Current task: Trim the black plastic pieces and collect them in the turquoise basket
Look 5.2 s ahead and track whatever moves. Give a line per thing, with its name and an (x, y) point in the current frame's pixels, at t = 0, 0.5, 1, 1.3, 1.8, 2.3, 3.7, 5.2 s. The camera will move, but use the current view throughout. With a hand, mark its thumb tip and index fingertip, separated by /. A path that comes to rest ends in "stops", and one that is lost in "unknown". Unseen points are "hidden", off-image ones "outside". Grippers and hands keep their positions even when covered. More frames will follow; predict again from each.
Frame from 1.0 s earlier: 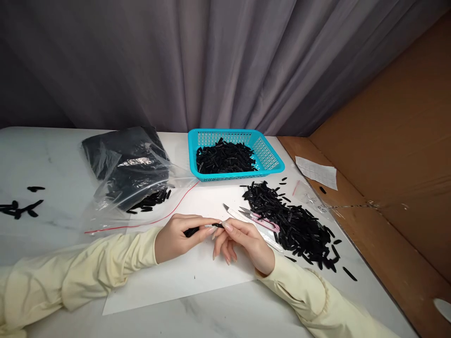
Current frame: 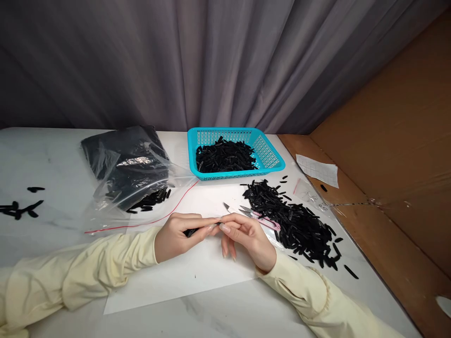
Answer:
black plastic piece: (218, 224) (260, 157) hidden hidden hidden hidden hidden hidden
left hand: (210, 227)/(225, 219) (208, 224)/(219, 212) (207, 232)/(214, 212) (205, 233)/(208, 222) (213, 228)/(220, 211) (212, 226)/(221, 223) (210, 221)/(217, 215) (203, 232)/(216, 205)
right hand: (223, 226)/(218, 226) (256, 166)/(254, 162) (195, 235)/(187, 238) (197, 229)/(193, 234) (223, 219)/(224, 222) (224, 215)/(221, 219) (224, 223)/(218, 222) (197, 229)/(186, 230)

